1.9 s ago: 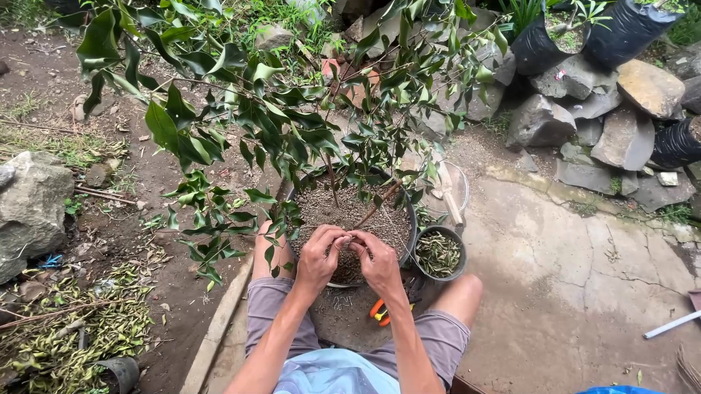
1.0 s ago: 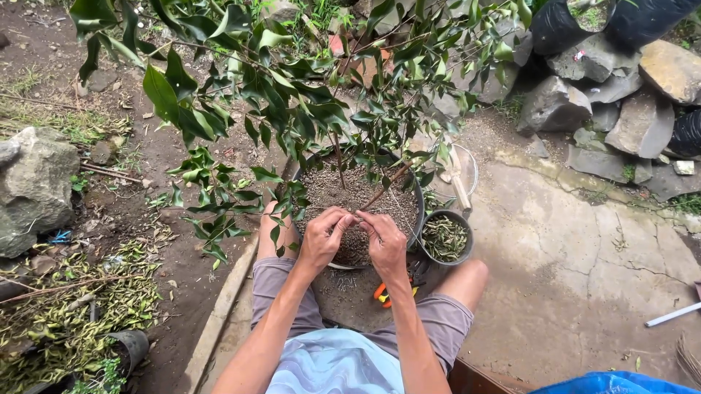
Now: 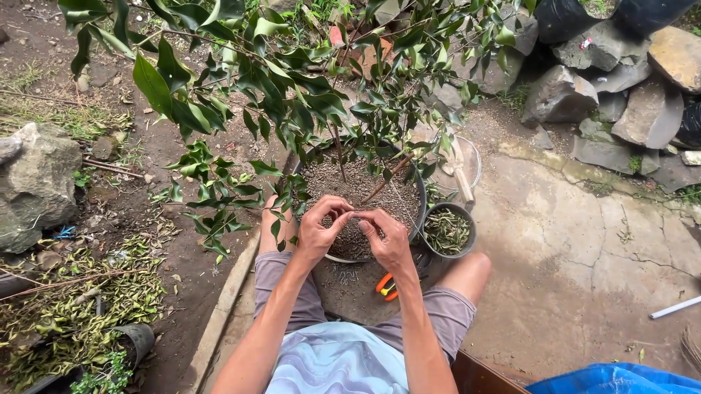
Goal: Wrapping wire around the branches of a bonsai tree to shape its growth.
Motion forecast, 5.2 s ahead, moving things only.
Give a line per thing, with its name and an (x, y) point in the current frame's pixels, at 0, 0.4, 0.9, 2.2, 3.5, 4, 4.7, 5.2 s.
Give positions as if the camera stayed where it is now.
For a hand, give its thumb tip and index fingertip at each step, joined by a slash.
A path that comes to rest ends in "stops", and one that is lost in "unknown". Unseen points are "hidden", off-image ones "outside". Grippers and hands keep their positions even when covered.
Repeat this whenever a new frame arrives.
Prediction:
left hand: (353, 213)/(352, 209) (352, 212)/(349, 210) (354, 217)/(352, 215) (355, 217)/(354, 213) (353, 212)/(355, 212) (349, 214)/(353, 214) (357, 219)/(356, 220) (354, 222)/(355, 226)
right hand: (359, 221)/(352, 216) (361, 220)/(353, 218) (364, 220)/(356, 222) (366, 218)/(359, 226) (364, 219)/(361, 233) (364, 222)/(359, 235) (359, 224)/(357, 231) (360, 227)/(355, 231)

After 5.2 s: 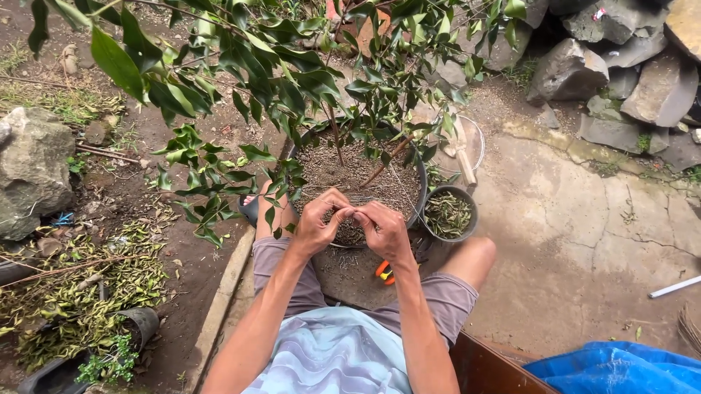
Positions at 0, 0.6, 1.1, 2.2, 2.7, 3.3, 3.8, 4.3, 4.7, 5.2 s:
thin silver bonsai wire: (356, 208) (347, 199) (346, 199) (347, 200) (346, 198) (348, 201) (356, 200) (358, 199) (359, 200) (355, 195)
left hand: (351, 208)/(351, 212) (333, 192)/(335, 191) (337, 195)/(338, 195) (339, 193)/(344, 191) (331, 188)/(341, 197) (340, 198)/(345, 203) (350, 199)/(354, 200) (350, 199)/(353, 202) (355, 204)/(356, 204) (345, 193)/(346, 197)
right hand: (357, 214)/(352, 218) (359, 213)/(354, 225) (363, 211)/(349, 210) (358, 207)/(351, 202) (358, 205)/(350, 201) (358, 210)/(349, 203) (361, 204)/(355, 199) (365, 204)/(358, 193) (364, 203)/(356, 197) (365, 199)/(357, 188)

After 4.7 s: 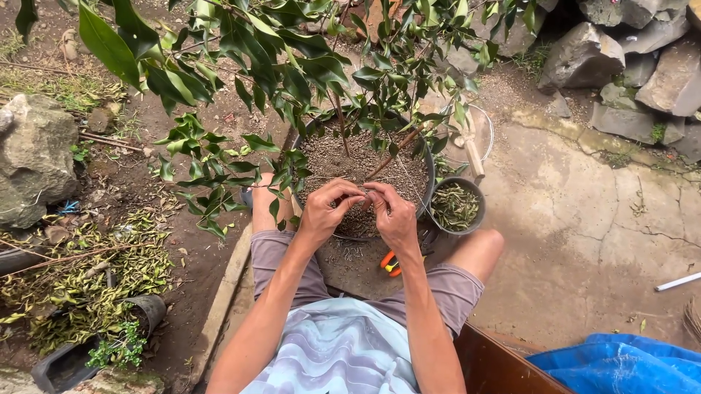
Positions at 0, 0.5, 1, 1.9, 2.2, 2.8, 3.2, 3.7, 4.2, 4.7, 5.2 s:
left hand: (361, 196)/(362, 196) (351, 185)/(353, 189) (358, 193)/(356, 195) (356, 194)/(356, 194) (354, 189)/(354, 188) (358, 197)/(357, 195) (358, 198)/(359, 197) (357, 198)/(359, 198) (356, 190)/(357, 191) stops

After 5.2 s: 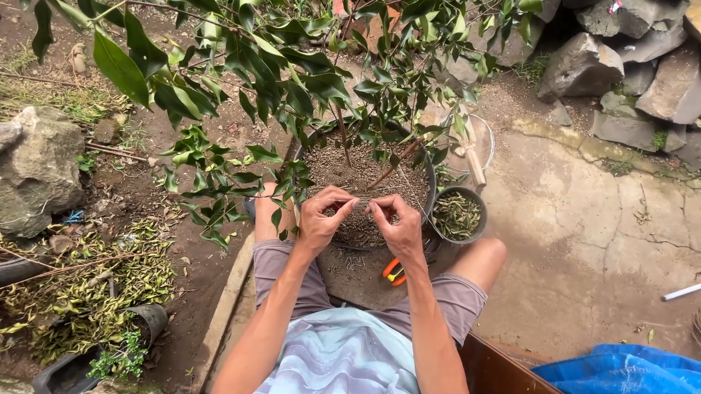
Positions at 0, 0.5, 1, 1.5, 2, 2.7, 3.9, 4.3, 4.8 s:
left hand: (356, 201)/(356, 202) (345, 192)/(351, 196) (355, 199)/(354, 196) (353, 198)/(352, 196) (359, 203)/(360, 199) (359, 204)/(360, 201) (365, 208)/(369, 201) (359, 203)/(362, 205) (355, 199)/(355, 200)

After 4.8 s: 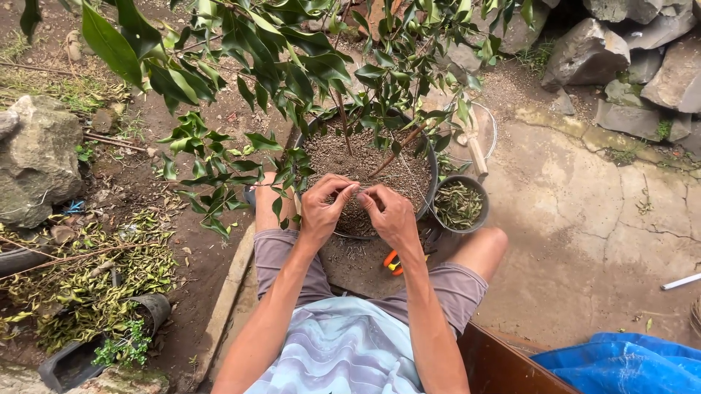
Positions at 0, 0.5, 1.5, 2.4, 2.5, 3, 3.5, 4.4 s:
right hand: (359, 194)/(361, 199) (368, 194)/(366, 203) (372, 192)/(371, 205) (377, 191)/(374, 199) (377, 190)/(374, 199) (371, 191)/(368, 192) (375, 193)/(369, 195) (370, 195)/(367, 200)

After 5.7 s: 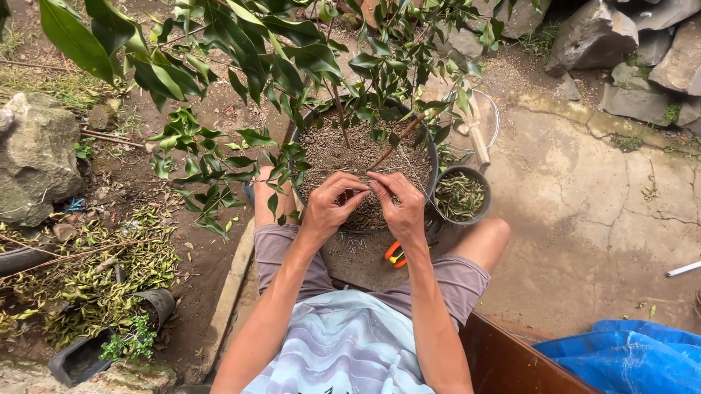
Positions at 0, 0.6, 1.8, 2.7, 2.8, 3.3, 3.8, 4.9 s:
left hand: (366, 193)/(368, 189) (360, 186)/(360, 184) (355, 182)/(361, 183) (355, 181)/(358, 181) (356, 181)/(359, 182) (353, 181)/(357, 181) (352, 179)/(356, 183) (345, 177)/(347, 177)

